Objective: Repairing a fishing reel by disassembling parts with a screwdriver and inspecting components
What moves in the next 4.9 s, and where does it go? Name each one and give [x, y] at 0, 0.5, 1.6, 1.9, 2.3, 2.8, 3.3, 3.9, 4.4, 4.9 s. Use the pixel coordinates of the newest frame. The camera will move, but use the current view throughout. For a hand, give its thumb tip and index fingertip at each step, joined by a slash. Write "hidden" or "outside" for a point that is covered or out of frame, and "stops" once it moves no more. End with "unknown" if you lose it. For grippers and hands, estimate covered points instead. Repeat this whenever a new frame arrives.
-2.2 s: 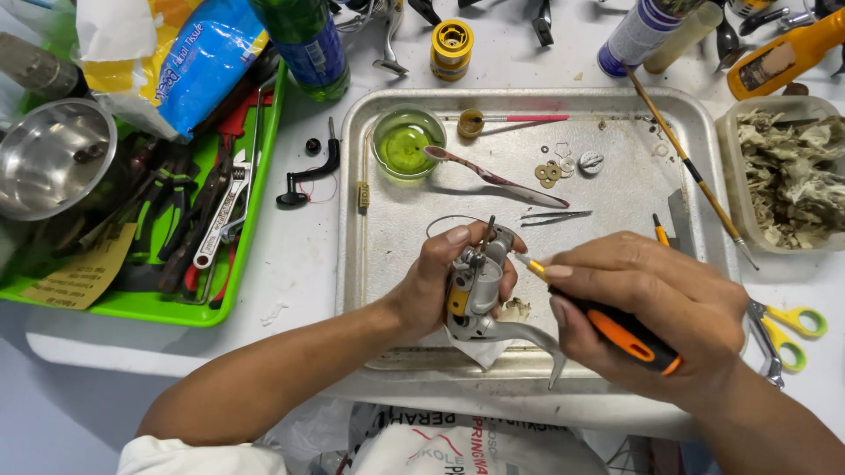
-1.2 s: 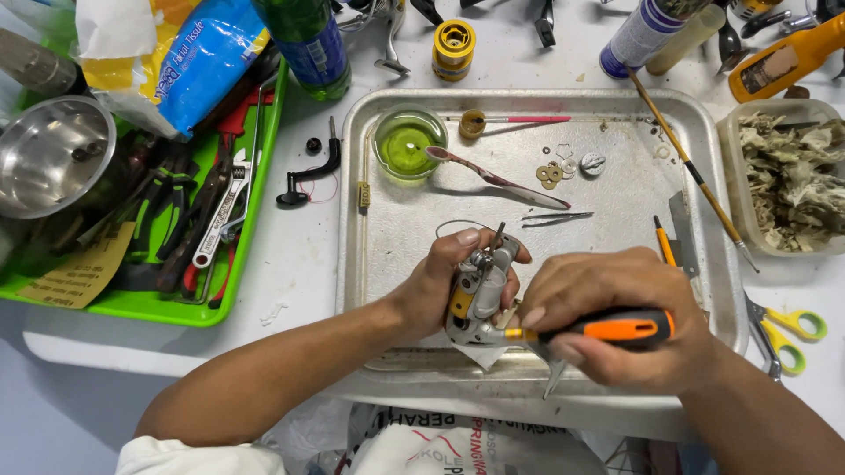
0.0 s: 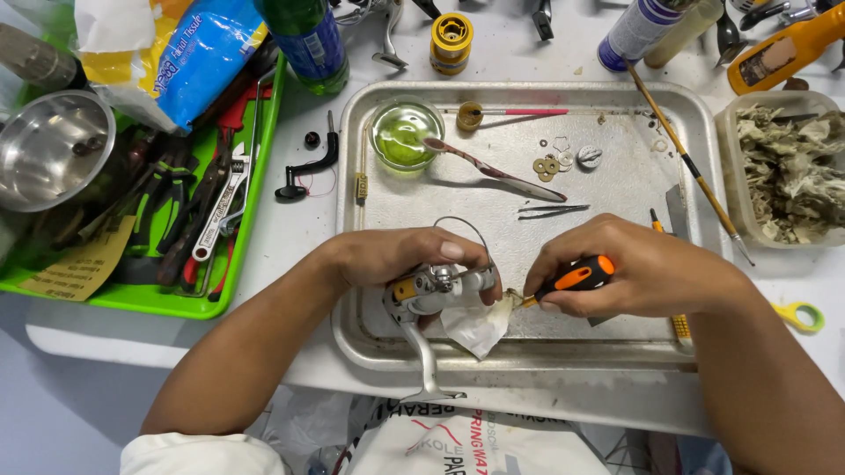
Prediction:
silver and gold fishing reel: [429, 293] [435, 296] [461, 267] [460, 265] [463, 263] [463, 262] [463, 262] [460, 271] [464, 307] [461, 286]
black and orange screwdriver: [568, 281] [561, 279] [568, 272] [565, 282] [506, 249] [542, 282] [547, 280] [570, 303] [591, 289] [578, 308]
stained white tissue: [479, 323] [475, 318] [493, 280] [488, 270] [490, 279] [498, 280] [495, 282] [474, 278] [485, 329] [488, 318]
left hand: [463, 252]/[492, 302] [467, 261]/[497, 303] [469, 194]/[493, 255] [475, 195]/[485, 257] [469, 195]/[490, 254] [460, 190]/[489, 234] [464, 191]/[487, 268] [482, 212]/[462, 251] [503, 256]/[467, 282] [486, 213]/[519, 291]
right hand: [544, 305]/[527, 302] [536, 303]/[512, 297] [524, 272]/[520, 246] [530, 278]/[517, 258] [511, 275]/[498, 257] [514, 265]/[506, 240] [515, 270]/[510, 247] [528, 293]/[519, 273] [555, 316]/[540, 305] [527, 294]/[522, 270]

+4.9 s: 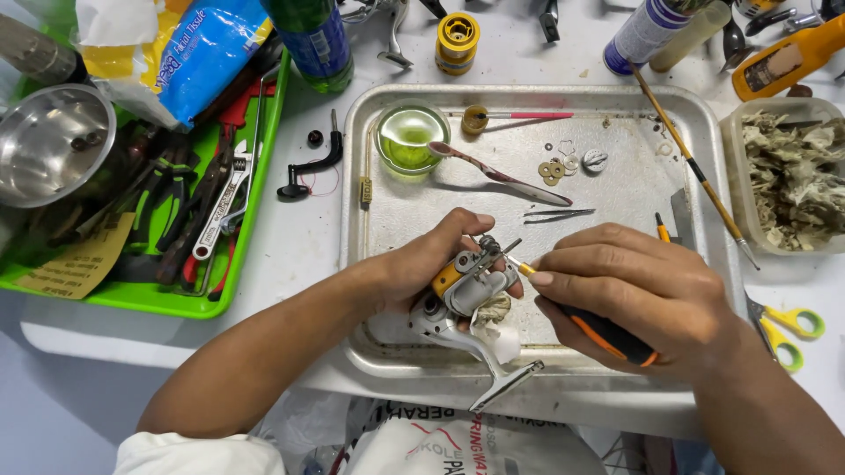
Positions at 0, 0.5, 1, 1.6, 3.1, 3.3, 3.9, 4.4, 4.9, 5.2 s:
silver and gold fishing reel: [465, 290] [467, 287] [468, 305] [471, 288] [472, 293] [472, 298] [456, 257] stops
black and orange screwdriver: [588, 317] [564, 322] [600, 292] [564, 321] [583, 298] [600, 268] [585, 256] [565, 260] [582, 273] [587, 257]
stained white tissue: [496, 326] [496, 323] [487, 331] [492, 325] [493, 331] [491, 333] [497, 267] [495, 273] [499, 264] [506, 260]
left hand: [492, 217]/[523, 296] [487, 211]/[498, 270] [505, 247]/[490, 295] [492, 217]/[498, 275] [493, 232]/[509, 286] [496, 237]/[514, 307] [433, 188]/[488, 216] [445, 203]/[512, 226] [451, 194]/[507, 221] [449, 192]/[505, 222]
right hand: [535, 302]/[531, 277] [527, 301]/[518, 279] [556, 313]/[546, 297] [532, 303]/[520, 279] [536, 300]/[533, 279] [552, 289]/[545, 274] [556, 277]/[552, 248] [538, 277]/[530, 260] [551, 288]/[544, 273] [559, 268]/[559, 259]

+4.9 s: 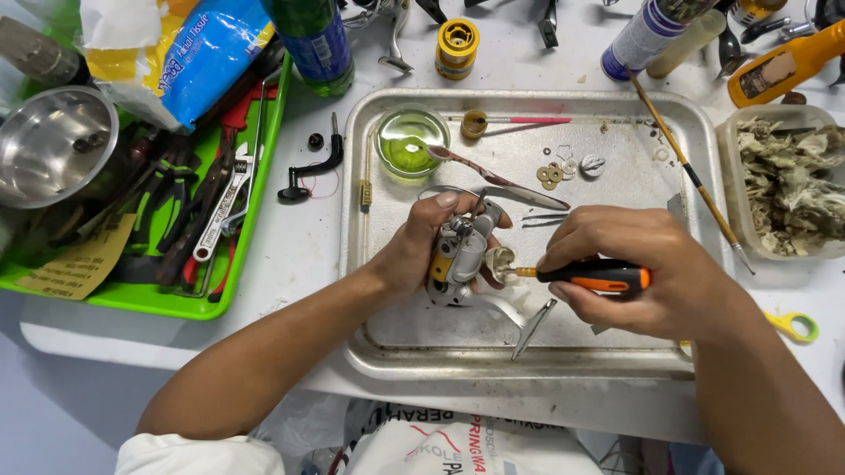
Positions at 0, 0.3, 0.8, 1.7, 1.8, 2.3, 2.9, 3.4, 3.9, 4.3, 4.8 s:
silver and gold fishing reel: [459, 257] [458, 257] [459, 257] [465, 271] [466, 271] [472, 257] [474, 266] [489, 265] [472, 269] stops
black and orange screwdriver: [581, 274] [586, 259] [616, 222] [568, 285] [575, 291] [506, 245] [490, 246] [533, 293] [537, 284] [538, 287] [540, 291]
stained white tissue: [499, 265] [507, 262] [511, 258] [513, 277] [513, 277] [506, 270] [501, 282] [500, 280] [499, 278] [502, 271] [501, 260]
left hand: [452, 196]/[508, 223] [450, 194]/[505, 224] [450, 195]/[505, 228] [468, 204]/[516, 245] [472, 209]/[510, 243] [454, 187]/[511, 224] [461, 197]/[505, 237] [520, 261]/[469, 262] [462, 202]/[506, 242] [464, 201]/[509, 228] [470, 215]/[507, 226]
right hand: [551, 289]/[544, 275] [558, 270]/[559, 261] [583, 221]/[596, 214] [538, 285]/[532, 260] [541, 292]/[530, 263] [520, 273]/[507, 249] [509, 266]/[500, 249] [556, 309]/[548, 299] [508, 276]/[502, 260] [512, 280]/[511, 259] [514, 291]/[509, 269]

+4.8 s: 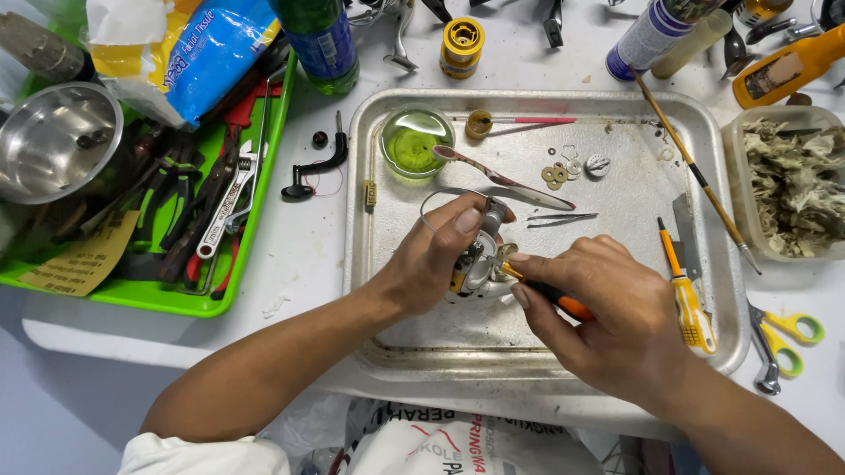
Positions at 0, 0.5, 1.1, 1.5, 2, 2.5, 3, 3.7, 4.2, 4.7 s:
silver and gold fishing reel: [475, 264] [466, 247] [470, 252] [477, 253] [487, 260] [463, 222] [485, 258] [467, 263] [466, 260] [466, 251]
black and orange screwdriver: [545, 290] [581, 261] [542, 291] [563, 296] [569, 288] [532, 287] [566, 299] [591, 208] [544, 290] [544, 290]
stained white tissue: [506, 259] [492, 236] [500, 242] [504, 255] [510, 273] [486, 208] [510, 274] [516, 270] [521, 265] [556, 232]
left hand: [475, 213]/[511, 225] [467, 228]/[486, 199] [465, 217]/[498, 205] [492, 237]/[492, 237] [496, 245]/[511, 247] [476, 228]/[462, 201] [502, 263]/[502, 247] [443, 186]/[508, 228] [440, 185]/[505, 222] [439, 182]/[495, 217]
right hand: [519, 290]/[514, 268] [562, 249]/[573, 229] [512, 292]/[510, 269] [524, 302]/[524, 283] [527, 299]/[530, 283] [514, 287]/[524, 265] [533, 315]/[532, 304] [583, 219]/[574, 190] [551, 242]/[549, 230] [566, 238]/[556, 216]

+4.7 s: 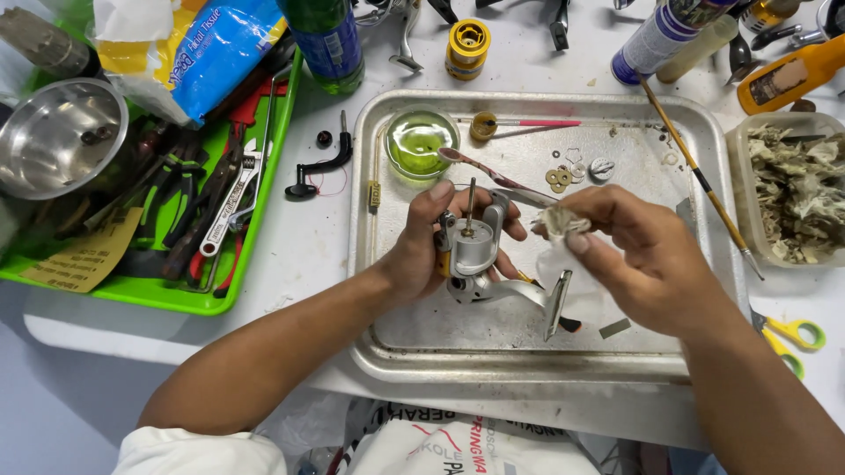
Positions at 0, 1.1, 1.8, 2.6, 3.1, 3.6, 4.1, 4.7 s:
silver and gold fishing reel: [470, 252] [490, 304] [482, 291] [484, 241] [491, 240] [486, 243] [473, 217] [473, 211]
black and orange screwdriver: [544, 301] [544, 301] [544, 301] [544, 301] [544, 301] [544, 301] [536, 287] [545, 267]
stained white tissue: [560, 235] [553, 290] [589, 253] [584, 209] [584, 188] [535, 248] [508, 350] [508, 350]
left hand: [445, 183]/[499, 218] [515, 242]/[517, 297] [489, 210]/[540, 280] [444, 179]/[502, 196] [480, 199]/[486, 202] [488, 217]/[489, 192] [452, 194]/[466, 170] [449, 201]/[459, 156]
right hand: [571, 241]/[560, 218] [543, 284]/[557, 284] [576, 235]/[581, 239] [591, 211]/[602, 213] [590, 187]/[598, 189] [532, 252]/[552, 269] [510, 303]/[535, 290] [539, 286]/[553, 276]

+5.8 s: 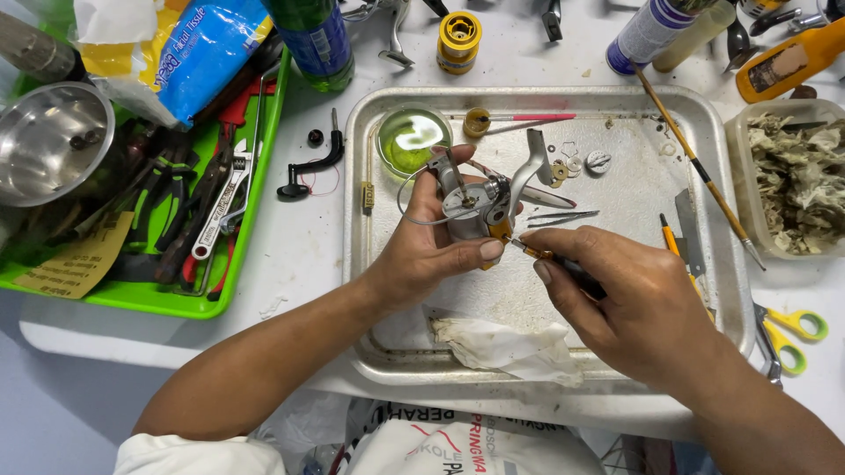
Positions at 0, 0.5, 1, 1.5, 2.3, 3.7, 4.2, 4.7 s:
black and orange screwdriver: [565, 268] [570, 272] [543, 276] [575, 273] [549, 260] [522, 245] [521, 259] [512, 240]
left hand: [496, 249]/[474, 153] [510, 259]/[465, 155] [492, 247]/[451, 158] [492, 253]/[467, 169] [489, 242]/[486, 173] [499, 242]/[445, 158] [492, 252]/[481, 169] [493, 238]/[435, 150]
right hand: [542, 271]/[528, 242] [542, 273]/[532, 253] [522, 263]/[515, 244] [541, 275]/[575, 285] [538, 257]/[529, 236] [525, 245]/[525, 234] [523, 260]/[518, 250] [515, 245]/[513, 226]

